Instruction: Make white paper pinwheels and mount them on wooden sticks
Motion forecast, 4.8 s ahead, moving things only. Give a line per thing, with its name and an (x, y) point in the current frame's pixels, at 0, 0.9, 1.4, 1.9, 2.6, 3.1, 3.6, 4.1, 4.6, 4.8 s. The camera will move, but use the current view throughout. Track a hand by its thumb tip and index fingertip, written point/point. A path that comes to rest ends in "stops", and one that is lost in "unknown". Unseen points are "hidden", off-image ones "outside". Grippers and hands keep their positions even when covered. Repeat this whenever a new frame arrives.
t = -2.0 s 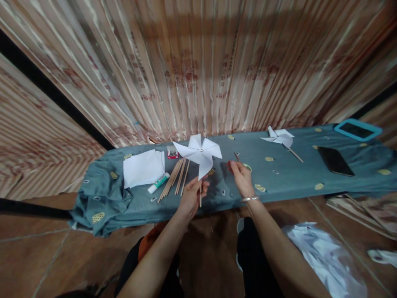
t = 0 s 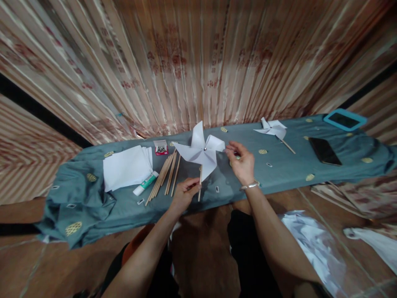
white paper pinwheel on a wooden stick: (204, 151) (203, 151) (200, 149) (192, 146) (189, 145) (190, 146) (200, 150) (202, 150) (197, 148) (194, 146)
left hand: (203, 186)/(203, 181) (198, 185)/(201, 180) (196, 184)/(198, 178) (193, 180)/(194, 174) (192, 179)/(193, 174) (192, 180)/(194, 175) (198, 185)/(198, 181) (199, 186)/(200, 180) (195, 183)/(197, 177) (195, 181)/(196, 175)
right hand: (226, 150)/(228, 143) (224, 151)/(227, 141) (219, 154)/(220, 149) (206, 161)/(208, 161) (200, 163)/(197, 169) (190, 176)/(185, 181) (228, 149)/(229, 144) (223, 153)/(223, 148) (214, 160)/(215, 153) (209, 163)/(210, 156)

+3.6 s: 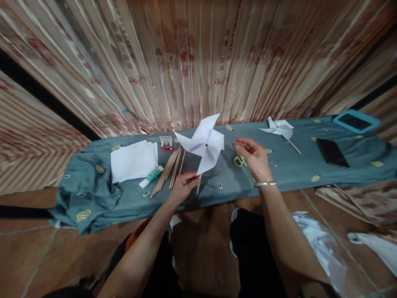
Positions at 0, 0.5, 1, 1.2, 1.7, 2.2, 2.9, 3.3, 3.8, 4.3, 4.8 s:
right hand: (234, 146)/(235, 141) (228, 150)/(229, 144) (220, 155)/(221, 150) (214, 158)/(215, 152) (204, 165)/(205, 164) (226, 150)/(228, 145) (213, 156)/(215, 152) (205, 162)/(206, 158) (223, 151)/(223, 154) (229, 150)/(230, 143) (219, 154)/(221, 149)

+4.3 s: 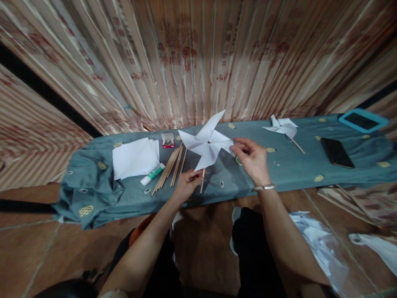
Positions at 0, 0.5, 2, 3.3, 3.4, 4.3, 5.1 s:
white paper pinwheel on a wooden stick: (208, 144) (203, 141) (209, 144) (202, 139) (204, 140) (212, 146) (199, 140)
right hand: (231, 147)/(232, 141) (221, 152)/(223, 147) (232, 148)/(233, 143) (212, 159)/(213, 159) (224, 151)/(224, 152) (233, 149)/(235, 141) (213, 159)/(215, 153)

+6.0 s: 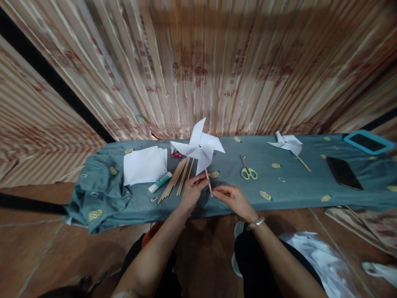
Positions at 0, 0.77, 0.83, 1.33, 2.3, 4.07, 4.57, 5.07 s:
white paper pinwheel on a wooden stick: (200, 148) (234, 132) (239, 130) (287, 142) (288, 145) hidden hidden (287, 145)
square sheet of white paper: (143, 166) (143, 166) (143, 166) (143, 166) (143, 166) (142, 168) (141, 167) (155, 160)
left hand: (212, 180)/(210, 175) (218, 181)/(216, 175) (218, 182)/(216, 176) (220, 187)/(218, 181) (220, 192)/(221, 189) unknown
right hand: (212, 193)/(211, 194) (236, 168)/(236, 173) (242, 163)/(243, 169) (290, 167)/(292, 171) (294, 168)/(296, 166) (146, 184)/(147, 183) (141, 181)/(148, 182) (160, 160)/(165, 165)

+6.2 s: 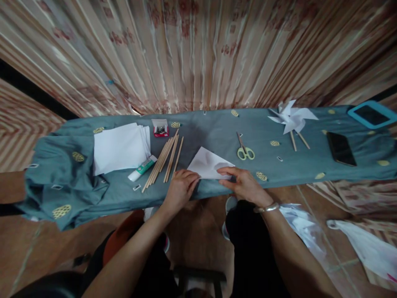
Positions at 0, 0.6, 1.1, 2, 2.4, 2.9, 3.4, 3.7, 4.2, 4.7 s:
left hand: (198, 180)/(201, 179) (204, 187)/(211, 174) (211, 196)/(210, 175) (211, 195)/(210, 173) (205, 186)/(203, 168) (205, 185)/(202, 168) (210, 193)/(210, 172) (211, 196)/(210, 175) (211, 196)/(210, 176) (207, 197)/(207, 177)
right hand: (220, 181)/(216, 173) (214, 159)/(211, 157) (213, 158)/(212, 154) (213, 157)/(211, 152) (212, 157)/(211, 152) (211, 157)/(210, 152) (212, 157)/(210, 152) (212, 157)/(210, 152) (212, 157)/(210, 152) (209, 159)/(214, 147)

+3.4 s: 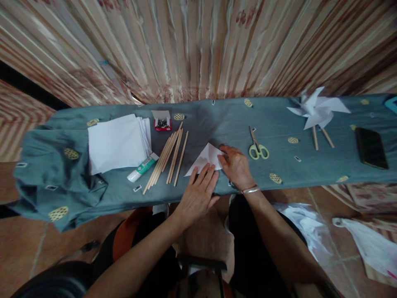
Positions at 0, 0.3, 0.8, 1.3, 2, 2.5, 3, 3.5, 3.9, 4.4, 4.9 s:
square sheet of white paper: (208, 159) (208, 160) (208, 160) (209, 160) (213, 161) (212, 161) (213, 161) (220, 170) (229, 168) (240, 169) (253, 173)
left hand: (217, 195)/(218, 173) (218, 199)/(218, 176) (218, 199)/(217, 176) (214, 200)/(214, 178) (203, 198)/(205, 179) (197, 202)/(199, 183) (198, 200)/(200, 182) (203, 193)/(205, 174) (212, 170)/(210, 146) (228, 155)/(231, 153) (245, 190)/(241, 179)
right hand: (220, 155)/(218, 149) (221, 155)/(218, 149) (221, 155)/(218, 149) (217, 159)/(223, 144) (245, 161)/(252, 147) (247, 162)/(242, 151) (236, 167)/(234, 157) (236, 174)/(236, 167) (250, 180)/(245, 175) (258, 182)/(254, 175) (263, 175)/(257, 170)

